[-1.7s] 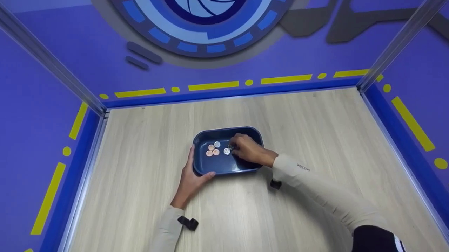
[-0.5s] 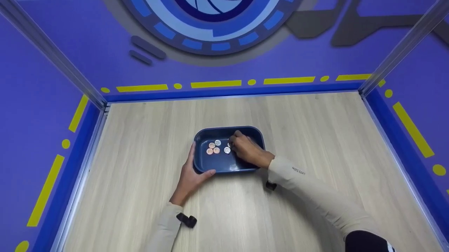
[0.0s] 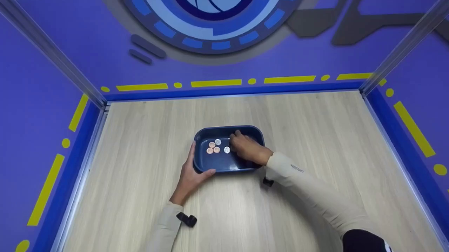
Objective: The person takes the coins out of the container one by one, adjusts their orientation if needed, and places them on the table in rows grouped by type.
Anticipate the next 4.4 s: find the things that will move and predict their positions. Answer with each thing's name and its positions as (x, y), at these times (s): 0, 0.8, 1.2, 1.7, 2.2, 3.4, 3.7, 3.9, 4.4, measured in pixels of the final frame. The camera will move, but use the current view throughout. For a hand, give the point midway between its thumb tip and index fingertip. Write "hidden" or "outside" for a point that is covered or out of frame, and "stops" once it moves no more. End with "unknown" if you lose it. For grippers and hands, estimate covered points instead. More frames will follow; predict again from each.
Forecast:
silver coin: hidden hidden hidden (250, 146) (256, 150) (272, 149) (277, 149) (280, 150) (285, 153)
right hand: (235, 148) (241, 148) (247, 149) (252, 150) (258, 151) (274, 152) (280, 152) (282, 152) (288, 155)

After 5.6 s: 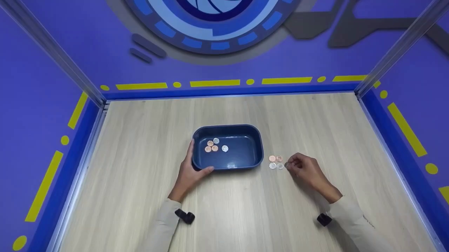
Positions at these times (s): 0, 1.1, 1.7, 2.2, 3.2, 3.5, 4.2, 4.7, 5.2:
right hand: (290, 168) (290, 168) (289, 156) (278, 152) (258, 149) (252, 148) (238, 148) (232, 150) (229, 151)

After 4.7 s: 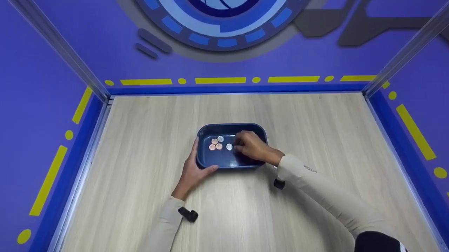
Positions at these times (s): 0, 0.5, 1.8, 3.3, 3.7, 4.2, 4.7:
silver coin: (229, 147) (229, 147) hidden (254, 147) (261, 148) (269, 148) (277, 151)
right hand: (236, 149) (233, 149) (235, 149) (256, 150) (263, 149) (270, 150) (278, 152)

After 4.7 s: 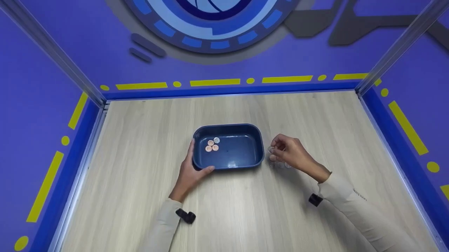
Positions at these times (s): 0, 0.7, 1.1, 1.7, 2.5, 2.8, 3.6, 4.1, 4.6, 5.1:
silver coin: (272, 150) (278, 158) (282, 161) (292, 162) (295, 163) stops
right hand: (273, 152) (280, 160) (285, 162) (295, 163) (298, 165) (297, 158) (277, 150) (264, 149) (254, 149) (244, 147)

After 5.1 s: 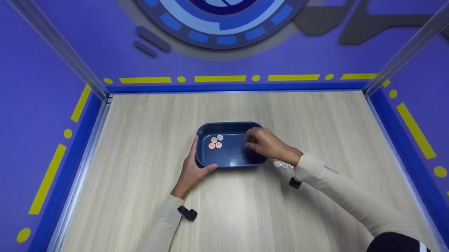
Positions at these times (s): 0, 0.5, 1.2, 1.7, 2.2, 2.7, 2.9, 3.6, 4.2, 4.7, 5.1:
copper coin: (218, 145) (218, 145) (218, 145) (218, 145) (218, 145) (219, 145) (223, 146) hidden hidden (255, 143) (260, 144)
right hand: (248, 145) (236, 146) (225, 148) (222, 147) (221, 148) (222, 147) (224, 147) (238, 148) (249, 146) (257, 146) (261, 146)

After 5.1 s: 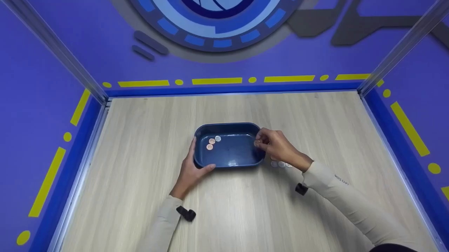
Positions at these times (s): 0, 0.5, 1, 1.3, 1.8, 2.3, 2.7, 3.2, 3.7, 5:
copper coin: (257, 143) (262, 144) (272, 146) (278, 151) (285, 155) (288, 156) (288, 157) hidden hidden hidden
right hand: (258, 146) (264, 146) (275, 148) (281, 152) (287, 157) (290, 158) (289, 155) (279, 148) (262, 144) (232, 141)

